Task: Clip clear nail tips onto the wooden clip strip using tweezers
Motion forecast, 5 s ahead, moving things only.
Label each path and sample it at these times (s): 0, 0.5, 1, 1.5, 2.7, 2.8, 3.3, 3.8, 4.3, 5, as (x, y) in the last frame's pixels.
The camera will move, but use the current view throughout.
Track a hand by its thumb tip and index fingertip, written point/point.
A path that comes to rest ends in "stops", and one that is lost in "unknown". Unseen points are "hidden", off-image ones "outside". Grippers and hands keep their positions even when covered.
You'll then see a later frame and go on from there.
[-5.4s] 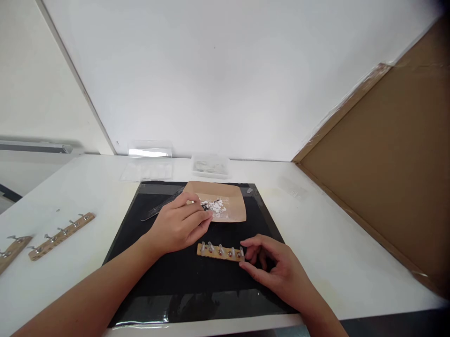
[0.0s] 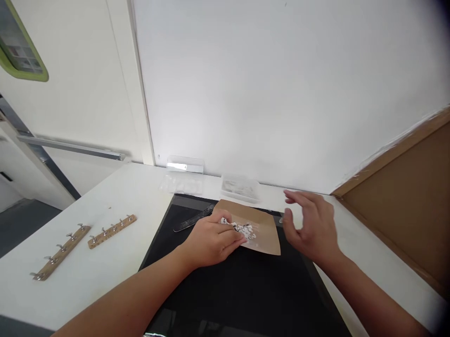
clear nail tip: hidden hidden (283, 219) (280, 219) (270, 219) (268, 221) (263, 238) (257, 247) hidden hidden
left hand: (243, 239)/(242, 236) (232, 228)/(248, 206) (232, 228)/(241, 199) (232, 229)/(244, 205) (233, 231)/(246, 220) (234, 232)/(246, 221) (244, 248)/(249, 233) (247, 247)/(255, 244) (241, 231)/(248, 230) (240, 233)/(248, 231)
right hand: (287, 209)/(285, 192) (289, 209)/(291, 199) (288, 216)/(284, 214) (284, 218)/(282, 220) (274, 221)/(271, 219) (273, 223)/(274, 224) (269, 240)/(275, 244) (261, 249)/(266, 251) (294, 212)/(285, 214) (278, 238)/(279, 235)

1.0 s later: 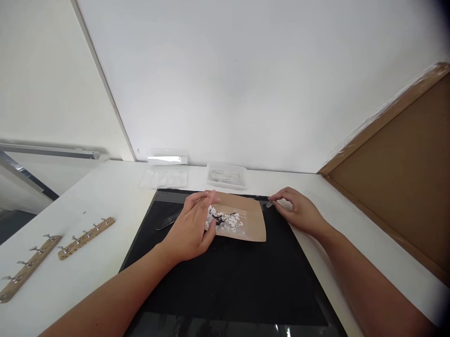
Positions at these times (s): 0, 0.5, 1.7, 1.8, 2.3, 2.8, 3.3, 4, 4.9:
clear nail tip: (269, 204) (265, 204) (252, 207) (250, 209) (245, 228) (238, 238) hidden hidden hidden
left hand: (214, 221)/(218, 190) (213, 222)/(222, 196) (215, 224)/(227, 212) (216, 225)/(227, 212) (227, 240)/(230, 224) (229, 239)/(236, 236) (222, 224)/(228, 222) stops
right hand: (273, 201)/(270, 199) (268, 203)/(268, 205) (256, 208)/(253, 207) (256, 211)/(256, 212) (250, 229)/(256, 233) (243, 239)/(248, 241) (277, 197)/(269, 199) (262, 224)/(264, 221) (271, 197)/(274, 201)

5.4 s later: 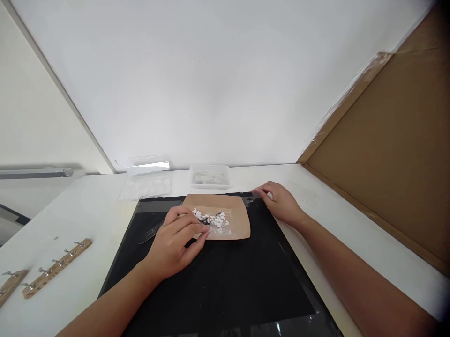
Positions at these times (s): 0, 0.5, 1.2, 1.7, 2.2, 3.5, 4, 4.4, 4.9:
left hand: (205, 232)/(209, 229) (205, 233)/(209, 230) (204, 233)/(209, 231) (203, 232)/(209, 230) (203, 233)/(209, 231) (203, 231)/(208, 229) (199, 224)/(204, 221) stops
right hand: (256, 189)/(252, 193) (242, 194)/(240, 185) (244, 191)/(244, 194) (249, 192)/(245, 191) (248, 192)/(248, 194) (257, 187)/(251, 186) (251, 196)/(248, 196) (250, 196)/(247, 198) (239, 198)/(234, 197)

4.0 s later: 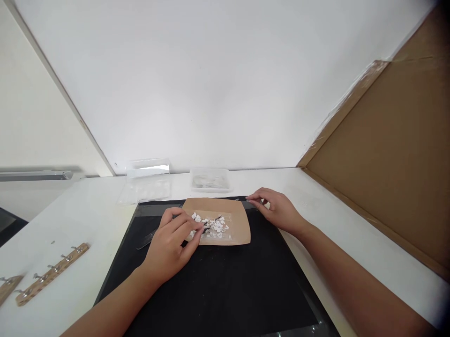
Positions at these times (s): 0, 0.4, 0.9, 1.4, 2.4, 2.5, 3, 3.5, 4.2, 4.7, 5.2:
clear nail tip: hidden hidden hidden hidden (249, 196) (250, 195) (249, 194) (237, 214) (235, 218) stops
left hand: (198, 229)/(203, 226) (199, 230)/(204, 227) (199, 230)/(204, 228) (200, 232)/(204, 229) (196, 226)/(201, 223) (196, 226)/(200, 223) (196, 228)/(200, 224) (197, 228)/(201, 226) (200, 229)/(201, 227) (196, 225)/(197, 225) (172, 210)/(174, 214)
right hand: (251, 200)/(248, 201) (250, 200)/(247, 202) (239, 202)/(233, 201) (241, 201)/(238, 199) (249, 194)/(252, 193) (250, 194)/(251, 192) (250, 191)/(254, 191) (239, 213)/(243, 215) (235, 220)/(239, 218) (233, 222)/(237, 221) (233, 220)/(239, 221)

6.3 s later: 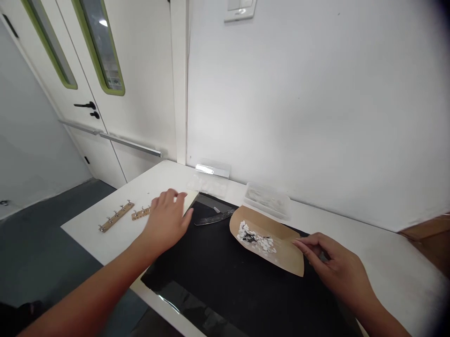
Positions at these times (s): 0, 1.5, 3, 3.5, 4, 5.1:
wooden clip strip with bare metal clips: (146, 212) (150, 205) (266, 289) stops
clear nail tip: (295, 241) (296, 240) (297, 247) (270, 291) (268, 271) (275, 255)
left hand: (190, 208)/(186, 197) (159, 207)/(153, 205) (262, 294)/(257, 280) (262, 301)/(257, 277) (251, 291)/(253, 274) (259, 304)/(262, 279)
right hand: (296, 242)/(299, 244) (296, 240)/(299, 244) (300, 250)/(309, 255) (276, 301)/(276, 304) (272, 276)/(276, 284) (273, 261)/(281, 265)

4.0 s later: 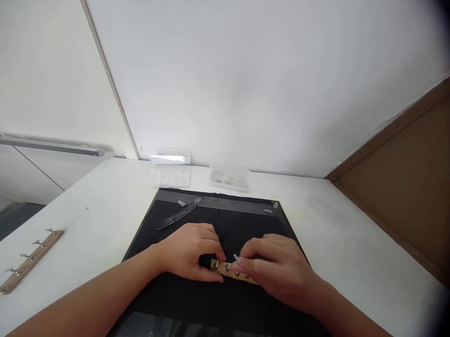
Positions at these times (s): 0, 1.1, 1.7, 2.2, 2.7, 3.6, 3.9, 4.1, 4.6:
clear nail tip: (236, 258) (241, 237) stops
left hand: (224, 285)/(224, 263) (232, 295)/(233, 266) (232, 282)/(231, 267) (239, 282)/(236, 262) (237, 277)/(239, 266) (234, 272)/(239, 263) (233, 272)/(237, 263) (232, 272)/(237, 266) (231, 273)/(238, 272)
right hand: (240, 261)/(245, 269) (240, 245)/(248, 245) (241, 240)/(248, 242) stops

